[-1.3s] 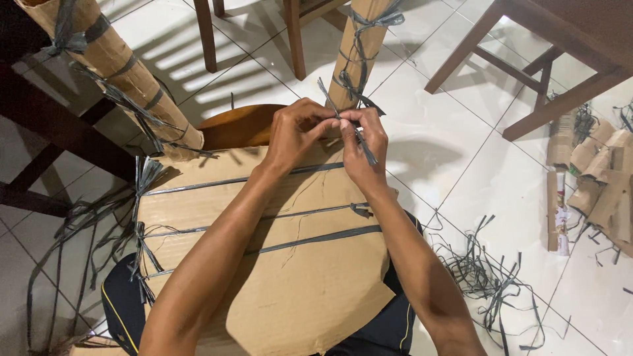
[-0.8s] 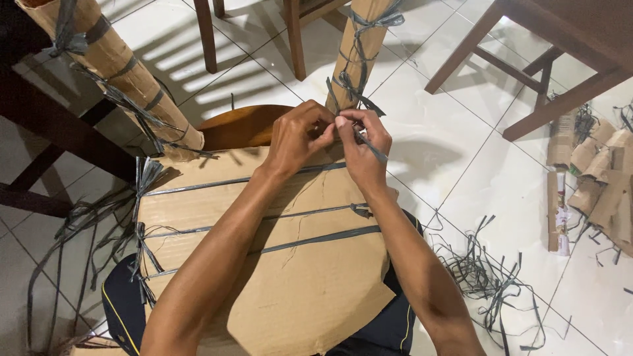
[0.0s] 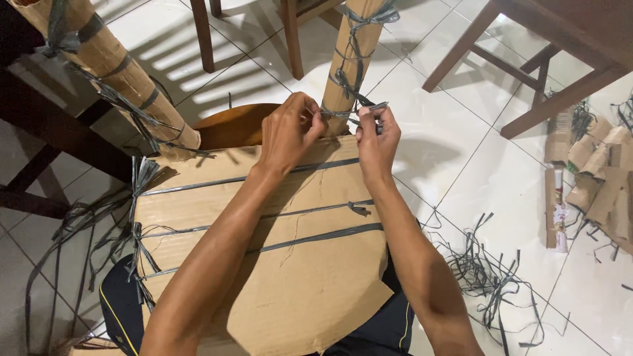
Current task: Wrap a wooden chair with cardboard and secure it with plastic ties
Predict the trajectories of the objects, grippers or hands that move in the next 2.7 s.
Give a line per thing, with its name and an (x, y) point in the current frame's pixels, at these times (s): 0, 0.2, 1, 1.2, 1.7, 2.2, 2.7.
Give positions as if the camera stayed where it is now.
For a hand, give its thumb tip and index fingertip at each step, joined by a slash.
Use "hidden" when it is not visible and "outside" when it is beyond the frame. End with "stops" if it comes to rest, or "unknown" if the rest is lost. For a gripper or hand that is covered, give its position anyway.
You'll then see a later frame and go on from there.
cardboard-wrapped wooden chair: (272, 191) (272, 191) (272, 191) (272, 191) (261, 206) (264, 196) (274, 206)
gray plastic tie: (339, 115) (338, 116) (340, 114) (340, 114) (350, 127) stops
left hand: (318, 118)/(315, 113) (322, 120)/(320, 108) (307, 115)/(303, 112) (309, 115)/(299, 99) (258, 259)/(259, 194) (239, 267)/(244, 207) (243, 256)/(252, 217)
right hand: (363, 110)/(361, 117) (362, 111)/(360, 118) (372, 115)/(363, 120) (378, 109)/(371, 118) (332, 247)/(328, 192) (317, 285)/(300, 244) (315, 260)/(307, 244)

